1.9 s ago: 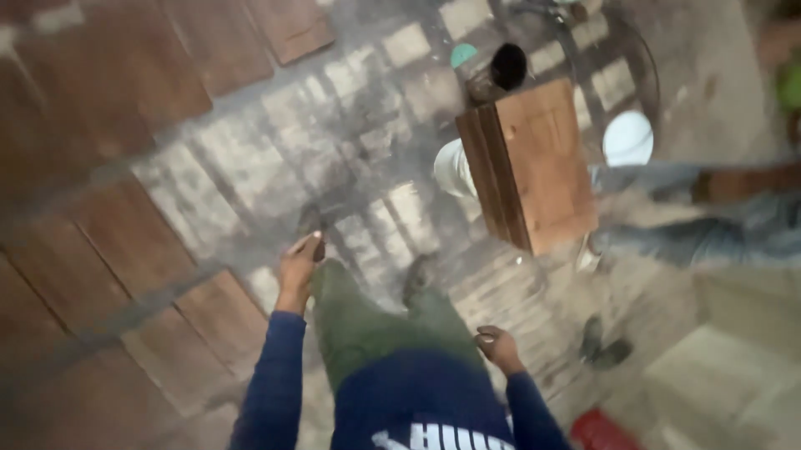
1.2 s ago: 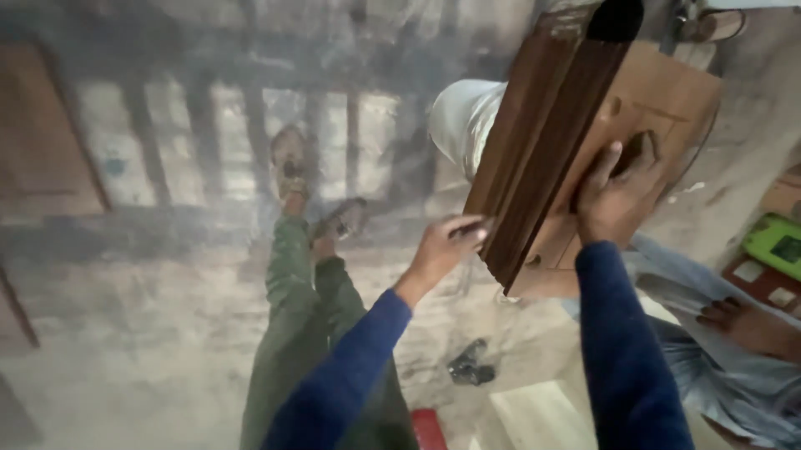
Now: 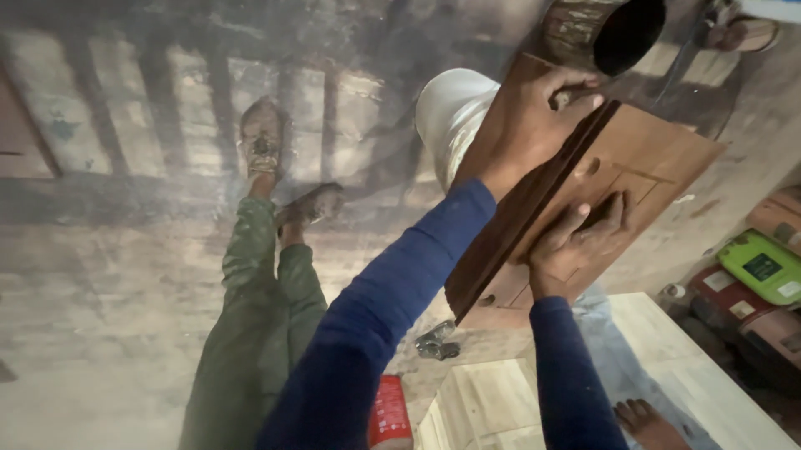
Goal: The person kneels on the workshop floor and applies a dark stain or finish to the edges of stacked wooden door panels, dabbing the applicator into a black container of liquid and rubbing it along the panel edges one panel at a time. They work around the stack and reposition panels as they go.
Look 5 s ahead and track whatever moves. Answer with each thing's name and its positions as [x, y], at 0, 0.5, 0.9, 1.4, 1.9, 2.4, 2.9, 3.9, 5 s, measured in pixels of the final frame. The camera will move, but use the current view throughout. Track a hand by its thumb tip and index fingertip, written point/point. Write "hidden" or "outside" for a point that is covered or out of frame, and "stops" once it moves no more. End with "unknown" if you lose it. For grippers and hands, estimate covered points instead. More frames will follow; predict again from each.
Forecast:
small dark staining rag: [569, 95] [507, 198] [476, 254] [436, 317] [472, 272] [451, 300] [424, 276] [531, 114] [511, 137]
left hand: [598, 100]/[596, 79] [530, 207]/[527, 191] [493, 263]/[492, 251] [450, 325]/[448, 315] [486, 279]/[488, 263] [460, 309]/[462, 294] [434, 280]/[433, 268] [550, 118]/[547, 100] [530, 142]/[528, 127]
right hand: [583, 206]/[618, 195] [576, 209]/[614, 197] [578, 220]/[618, 207] [592, 214]/[640, 203] [595, 212]/[630, 194] [589, 213]/[628, 192] [594, 218]/[647, 207] [580, 208]/[620, 199] [584, 211]/[625, 198]

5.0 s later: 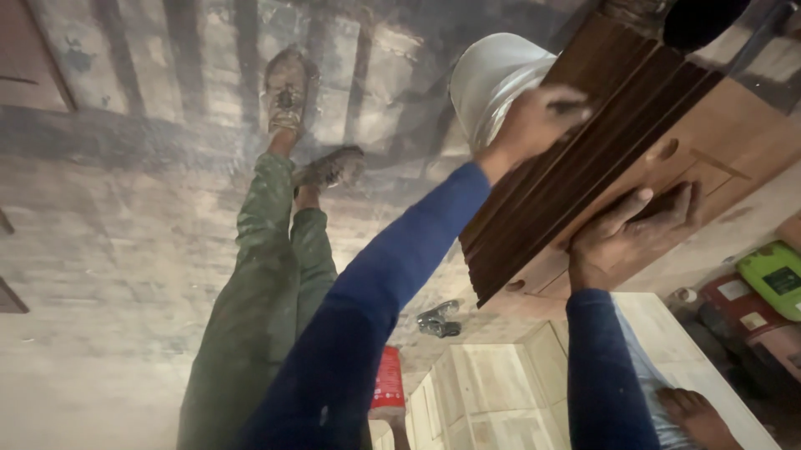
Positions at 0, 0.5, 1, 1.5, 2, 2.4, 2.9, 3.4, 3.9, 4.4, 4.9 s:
small dark staining rag: [566, 108] [455, 243] [467, 232] [445, 255] [432, 266] [442, 210] [464, 187] [492, 161] [512, 134] [597, 29] [516, 139]
left hand: [587, 115]/[586, 98] [469, 251]/[470, 239] [479, 240]/[479, 226] [459, 260]/[461, 249] [445, 272]/[446, 264] [457, 211]/[458, 205] [476, 187]/[477, 174] [503, 161]/[502, 146] [526, 132]/[526, 117] [611, 32]/[610, 12] [529, 142]/[531, 128]
right hand: [647, 194]/[693, 184] [637, 203]/[685, 191] [640, 201]/[689, 185] [642, 204]/[692, 185] [640, 202]/[690, 186] [638, 197]/[688, 186] [633, 203]/[691, 187] [635, 195]/[683, 188] [635, 199]/[679, 188] [636, 200]/[680, 192] [635, 206]/[688, 195]

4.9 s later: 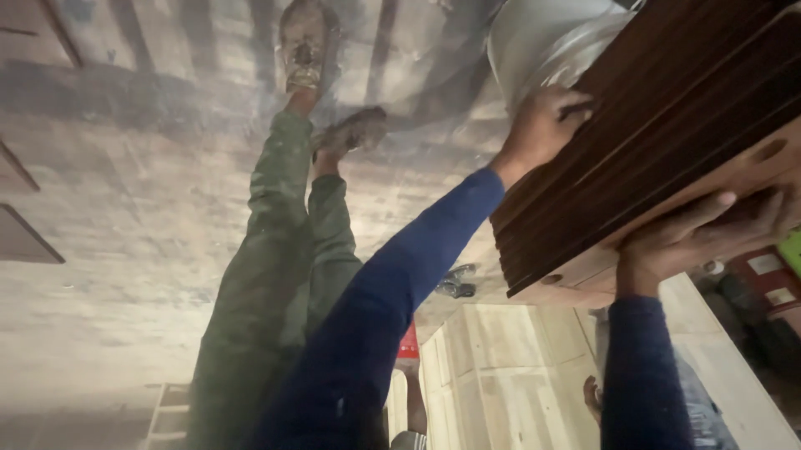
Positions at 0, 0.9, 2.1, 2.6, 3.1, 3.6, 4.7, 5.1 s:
small dark staining rag: [573, 110] [470, 230] outside [496, 178] [487, 186] outside [583, 73] outside
left hand: [589, 115]/[592, 98] [476, 235]/[483, 231] outside [508, 182]/[510, 170] [495, 188]/[498, 178] outside [588, 71]/[590, 51] outside
right hand: [717, 203]/[781, 192] [714, 219]/[720, 190] [713, 196]/[758, 193] [708, 211]/[758, 195] [719, 212]/[767, 205] [710, 207]/[764, 196] [703, 201]/[762, 192] [707, 203]/[758, 193]

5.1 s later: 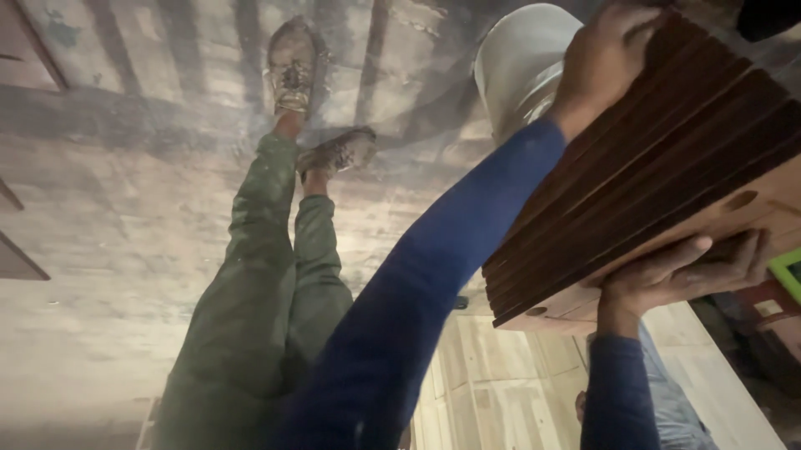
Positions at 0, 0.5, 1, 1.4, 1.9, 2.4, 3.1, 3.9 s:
small dark staining rag: [641, 29] [500, 183] [453, 237] [462, 235] [505, 194] [494, 208] [489, 219] [462, 231]
left hand: [646, 36]/[646, 18] [511, 179]/[513, 166] [462, 237]/[465, 229] [470, 233]/[476, 227] [516, 196]/[519, 182] [505, 208]/[508, 194] [499, 215]/[501, 206] [472, 231]/[478, 224]
right hand: [699, 245]/[749, 234] [691, 261]/[716, 235] [696, 269]/[709, 237] [684, 256]/[691, 232] [696, 253]/[690, 230] [696, 263]/[710, 231] [695, 246]/[711, 228] [700, 248]/[759, 239]

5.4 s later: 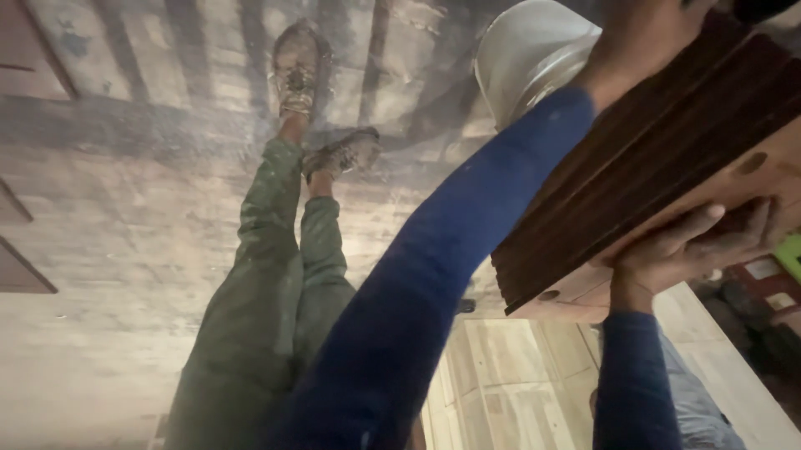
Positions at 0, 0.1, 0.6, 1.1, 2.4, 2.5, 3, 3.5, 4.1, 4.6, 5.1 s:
small dark staining rag: hidden [636, 62] [503, 215] hidden [516, 206] [534, 184] [658, 63] [499, 235] [485, 237] [465, 250] [494, 245]
left hand: [698, 15]/[702, 9] [654, 65]/[664, 42] [518, 212]/[523, 203] [704, 8]/[700, 10] [527, 206]/[531, 195] [548, 184]/[553, 173] [673, 67]/[681, 44] [508, 235]/[516, 224] [493, 238]/[496, 227] [474, 248]/[476, 240] [504, 249]/[505, 237]

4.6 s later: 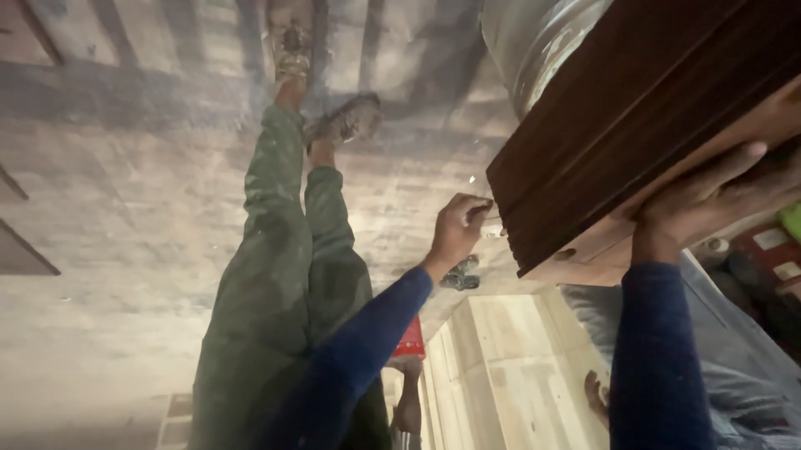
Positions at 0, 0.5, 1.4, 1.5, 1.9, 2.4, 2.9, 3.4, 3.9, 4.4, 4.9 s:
small dark staining rag: [477, 212] [508, 205] [648, 77] [572, 152] [460, 259] [565, 178] [565, 179] [486, 246] [463, 221] [478, 196] [482, 193]
left hand: [486, 211]/[488, 202] [519, 208]/[520, 195] [668, 82]/[670, 64] [588, 152]/[588, 142] [475, 262]/[475, 255] [582, 176]/[582, 164] [583, 178]/[586, 170] [495, 245]/[500, 237] [471, 217]/[475, 209] [478, 194]/[484, 189] [484, 193]/[489, 185]
right hand: [745, 167]/outside [745, 153]/outside [761, 149]/outside [757, 161]/outside [742, 162]/outside [753, 157]/outside [746, 161]/outside [741, 166]/[797, 146] [738, 170]/[790, 156] [738, 179]/[781, 161] [746, 173]/[797, 169]

